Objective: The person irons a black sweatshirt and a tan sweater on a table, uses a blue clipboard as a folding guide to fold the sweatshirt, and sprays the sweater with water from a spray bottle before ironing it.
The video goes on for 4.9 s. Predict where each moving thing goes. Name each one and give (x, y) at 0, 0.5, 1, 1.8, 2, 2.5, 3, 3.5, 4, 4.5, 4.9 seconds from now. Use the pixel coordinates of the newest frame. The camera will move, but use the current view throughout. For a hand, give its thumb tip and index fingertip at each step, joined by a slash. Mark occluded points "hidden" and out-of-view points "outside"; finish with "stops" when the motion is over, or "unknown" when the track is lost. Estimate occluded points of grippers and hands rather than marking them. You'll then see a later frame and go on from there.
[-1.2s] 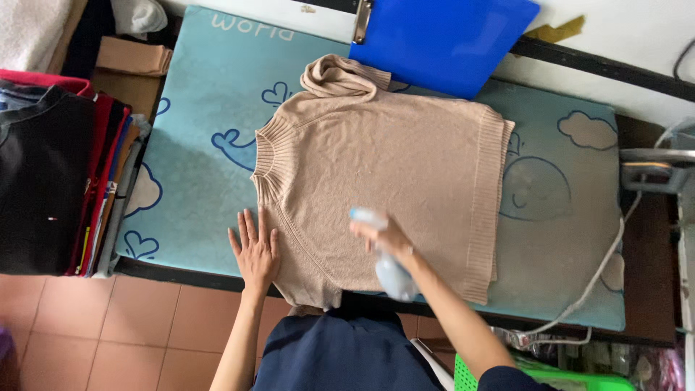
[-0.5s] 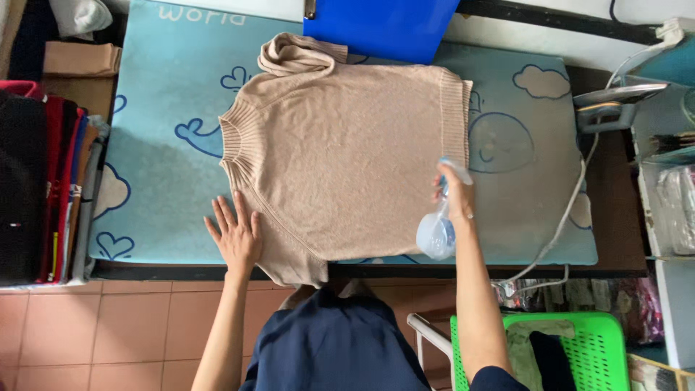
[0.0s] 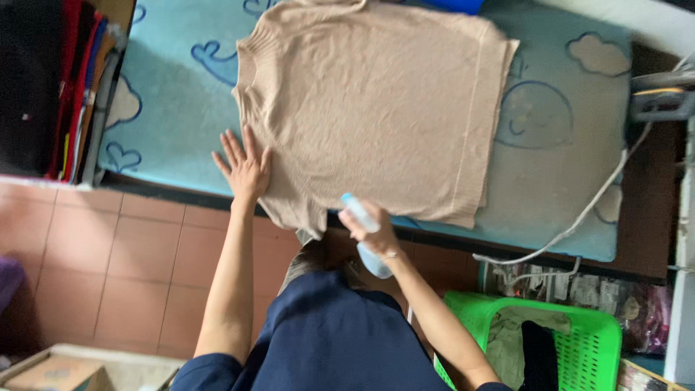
translucent blue spray bottle: (371, 248) (359, 280) (380, 121) (482, 175) (517, 147) (577, 28) (567, 16) stops
grey corded clothes iron: (662, 98) (662, 98) (662, 98) (662, 98) (662, 98) (662, 98) (662, 98) (663, 98) (540, 118) (448, 169) (450, 140)
left hand: (269, 150)/(247, 128) (275, 157)/(250, 133) (288, 165)/(252, 135) (405, 186)/(404, 153) (447, 191)/(450, 159) (496, 180)/(501, 147) (502, 167)/(497, 131) (495, 170)/(487, 135) (426, 181)/(414, 151) (347, 166)/(318, 153) (365, 169)/(341, 153)
right hand: (345, 211)/(349, 211) (320, 249)/(330, 256) (365, 53)/(366, 70) (493, 110)/(487, 125) (533, 93)/(530, 99) outside (579, 40)/(620, 28) (661, 108)/(674, 119) (533, 106)/(549, 110) (419, 181)/(432, 171) (420, 144)/(437, 139)

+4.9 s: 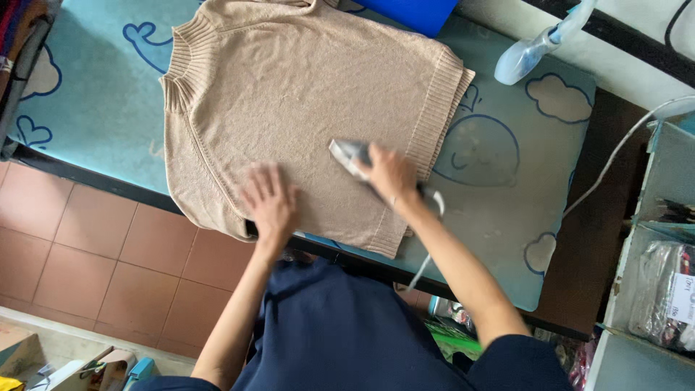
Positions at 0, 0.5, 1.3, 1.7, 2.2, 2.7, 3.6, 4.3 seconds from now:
grey corded clothes iron: (371, 171) (300, 209) (171, 135) (169, 178) (249, 105) (278, 64) (332, 112) (455, 156)
tan knit sweater: (309, 122) (309, 122) (297, 118) (286, 113) (294, 120) stops
left hand: (291, 184)/(268, 164) (224, 174)/(198, 155) (174, 205)/(168, 200) (177, 199)/(173, 193) (241, 161)/(220, 136) (243, 163)/(227, 136) (274, 168)/(263, 140) (238, 132)/(219, 111)
right hand: (346, 168)/(367, 166) (285, 214)/(306, 203) (176, 140)/(198, 133) (186, 178)/(210, 169) (247, 94)/(275, 94) (268, 51)/(293, 52) (325, 99)/(346, 107) (452, 160)/(471, 172)

